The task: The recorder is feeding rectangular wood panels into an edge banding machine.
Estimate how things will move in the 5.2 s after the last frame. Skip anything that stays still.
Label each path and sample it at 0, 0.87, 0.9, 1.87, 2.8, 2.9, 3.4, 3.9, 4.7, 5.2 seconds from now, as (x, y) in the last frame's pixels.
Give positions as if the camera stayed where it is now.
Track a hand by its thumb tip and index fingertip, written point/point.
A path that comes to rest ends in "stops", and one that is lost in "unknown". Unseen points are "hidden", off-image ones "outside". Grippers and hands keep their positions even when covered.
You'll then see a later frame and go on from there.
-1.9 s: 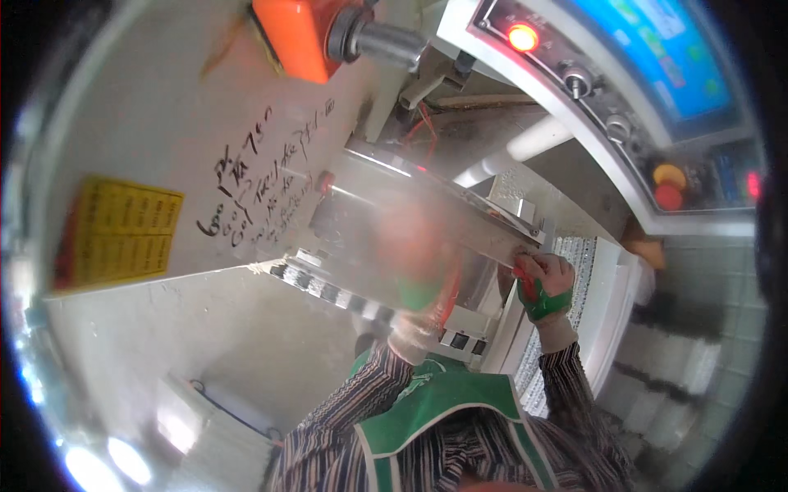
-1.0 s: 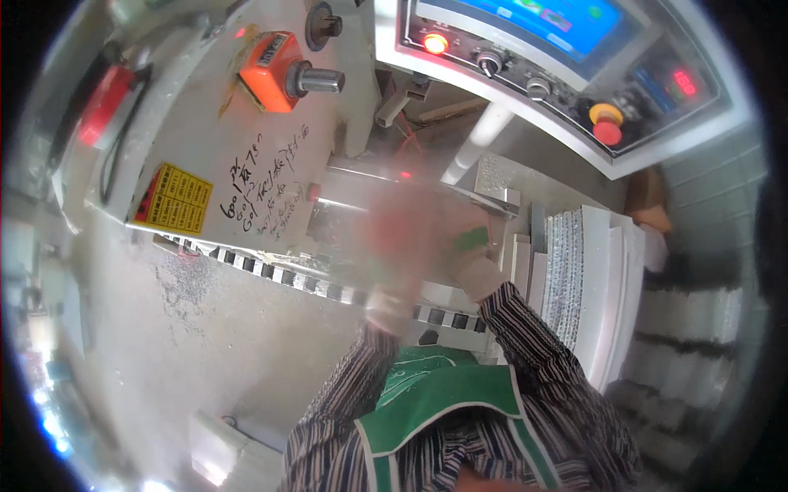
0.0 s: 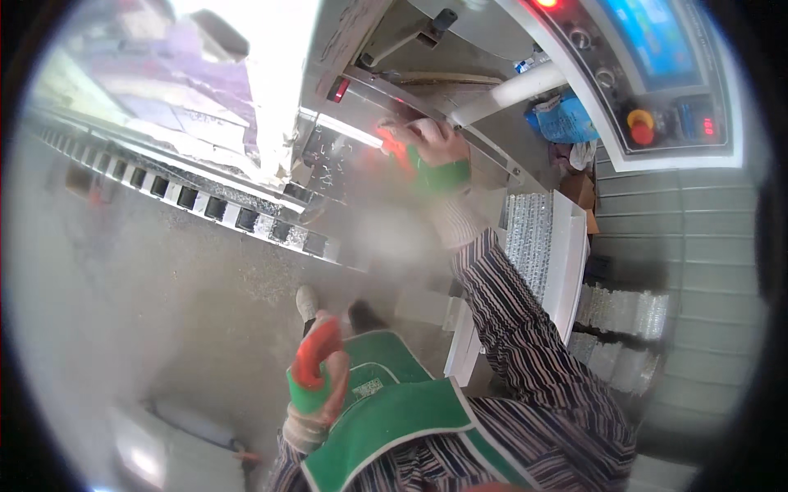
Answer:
narrow white wood panel: hidden hidden hidden (551, 274) (492, 234) (472, 228) (428, 178) (422, 160) (414, 153) (414, 153)
left hand: (341, 356)/(326, 322) (344, 342)/(341, 320) (346, 341)/(344, 318) (419, 318)/(410, 290) (475, 265)/(479, 252) (468, 243)/(474, 237) (423, 207)/(413, 180) (443, 184)/(422, 160) (426, 176)/(400, 149) (422, 180)/(399, 154)
right hand: (392, 151)/(389, 129) (513, 233)/(522, 212) (518, 236)/(527, 216) (537, 295)/(559, 292) (524, 292)/(532, 265) (508, 288)/(514, 253) (489, 239)/(496, 200) (500, 224)/(505, 195) (486, 216)/(491, 195) (492, 213)/(495, 199)

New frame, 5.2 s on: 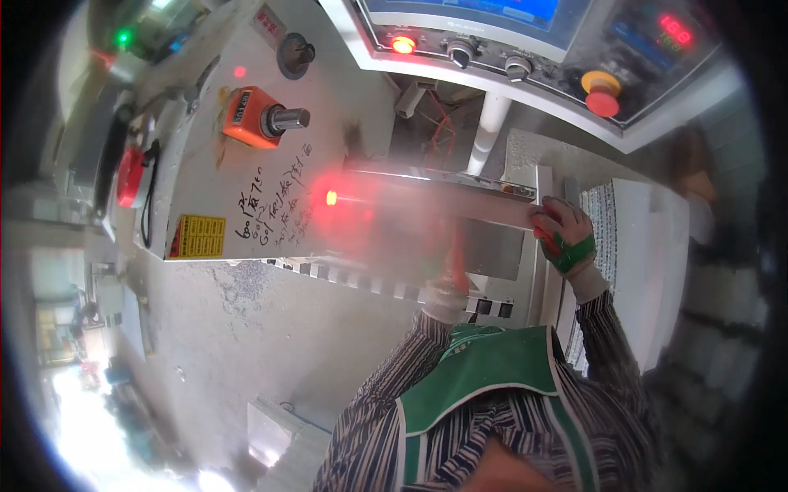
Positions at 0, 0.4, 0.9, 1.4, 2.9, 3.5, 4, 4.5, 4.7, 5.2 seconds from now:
narrow white wood panel: (443, 199) (441, 202) (415, 197) (399, 187) hidden hidden hidden hidden hidden hidden
narrow white wood panel: hidden hidden hidden hidden (646, 277) (552, 293) (460, 239) (446, 208) (447, 199) (446, 196)
left hand: (448, 224)/(430, 204) (447, 223)/(428, 204) (390, 206)/(381, 194) (442, 275)/(436, 249) (500, 294)/(496, 271) (531, 279)/(541, 261) (435, 238)/(451, 224) (461, 239)/(443, 219) (478, 224)/(456, 206) (465, 222)/(446, 203)
right hand: (541, 231)/(537, 217) (543, 234)/(537, 223) (495, 229)/(492, 212) (451, 210)/(448, 193) (632, 304)/(654, 293) (594, 320)/(560, 301) (539, 296)/(540, 250) (528, 251)/(527, 210) (543, 245)/(541, 208) (542, 234)/(537, 204)

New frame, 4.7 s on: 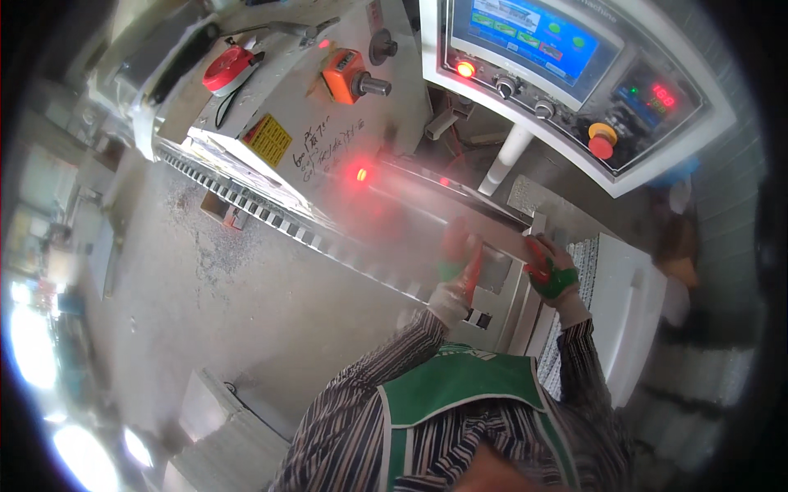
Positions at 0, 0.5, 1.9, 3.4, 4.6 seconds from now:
narrow white wood panel: (453, 213) (453, 209) (456, 212) (430, 198) hidden
left hand: (475, 240)/(459, 220) (466, 232)/(453, 213) (466, 235)/(456, 217) (405, 202)/(402, 189) (425, 310)/(429, 291)
right hand: (527, 273)/(532, 240) (528, 263)/(529, 237) (536, 264)/(531, 248) (480, 239)/(478, 222) (496, 253)/(500, 232)

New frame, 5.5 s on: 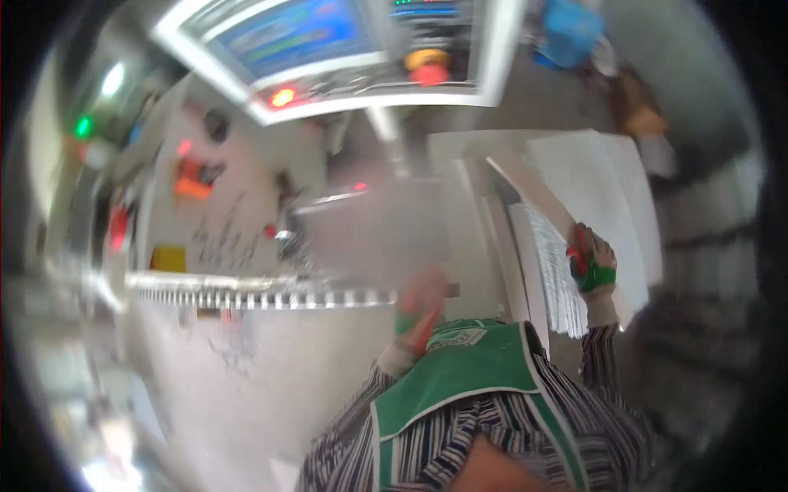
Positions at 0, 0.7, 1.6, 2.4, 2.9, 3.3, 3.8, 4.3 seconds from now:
narrow white wood panel: (560, 219) (384, 229) (369, 214) stops
left hand: (432, 291)/(428, 269) (380, 247)/(365, 229) (366, 227)/(358, 215) (388, 226)/(366, 214) (385, 226)/(370, 215) (375, 222)/(367, 210) (384, 223)/(371, 212) (391, 224)/(376, 213)
right hand: (571, 251)/(580, 226) (416, 239)/(401, 213) (479, 220)/(470, 193) (487, 215)/(477, 194) (489, 216)/(478, 201) stops

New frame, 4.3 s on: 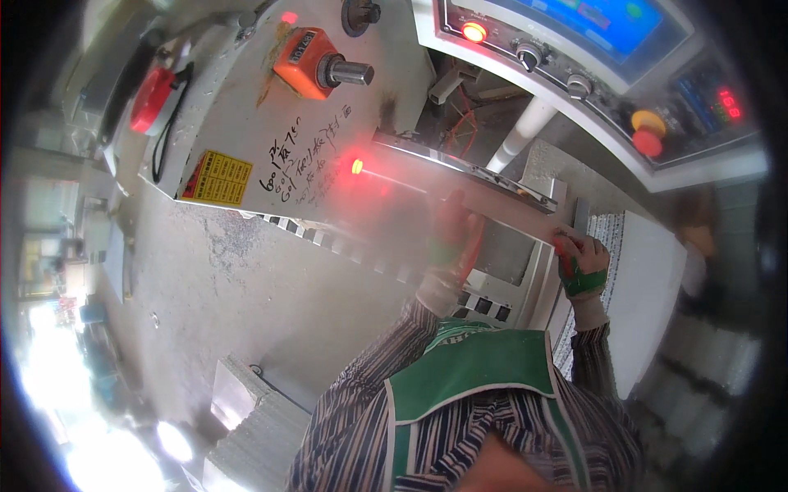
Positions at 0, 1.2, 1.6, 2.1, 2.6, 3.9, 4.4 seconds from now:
narrow white wood panel: (470, 197) (431, 180) (431, 160) (405, 155) hidden hidden hidden
narrow white wood panel: hidden hidden hidden hidden (539, 310) (533, 314) (478, 301)
left hand: (475, 216)/(464, 195) (446, 194)/(432, 178) (435, 200)/(434, 186) (424, 301)/(418, 280) (404, 334)/(407, 313) (432, 346)/(440, 325) (487, 316)/(503, 306)
right hand: (564, 250)/(562, 236) (503, 227)/(496, 204) (472, 194)/(469, 177) (430, 179)/(428, 154) (536, 292)/(551, 275) (535, 327)/(550, 315) (493, 349)/(500, 329)

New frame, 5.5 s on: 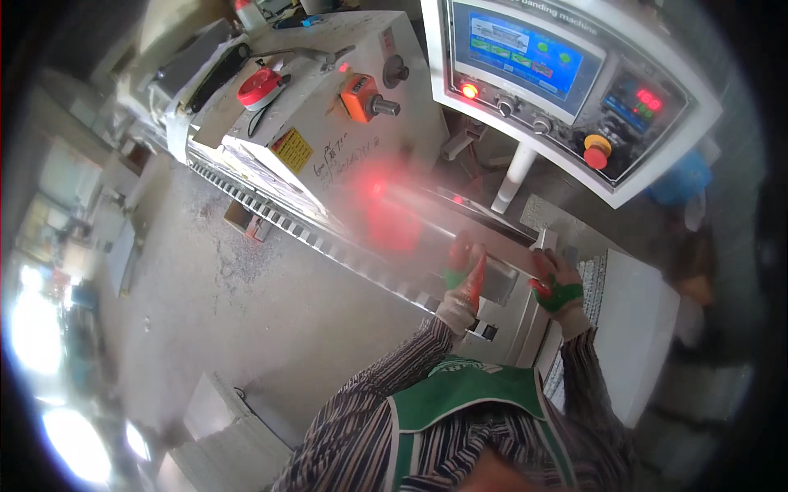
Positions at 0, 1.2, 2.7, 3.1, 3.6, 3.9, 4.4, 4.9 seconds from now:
narrow white wood panel: (474, 234) (467, 221) (464, 225) (453, 213) (438, 207) (430, 198) (425, 200) hidden
left hand: (479, 249)/(464, 233) (451, 241)/(456, 229) (455, 241)/(447, 227) (418, 208)/(416, 202) (440, 286)/(439, 266) (425, 307)/(426, 291) (430, 316)/(432, 299) (446, 318)/(452, 305)
right hand: (535, 284)/(542, 251) (549, 277)/(552, 262) (542, 277)/(539, 265) (503, 259)/(502, 245) (460, 232)/(459, 224) (446, 225)/(447, 214) (545, 300)/(559, 287) (533, 356)/(552, 355)

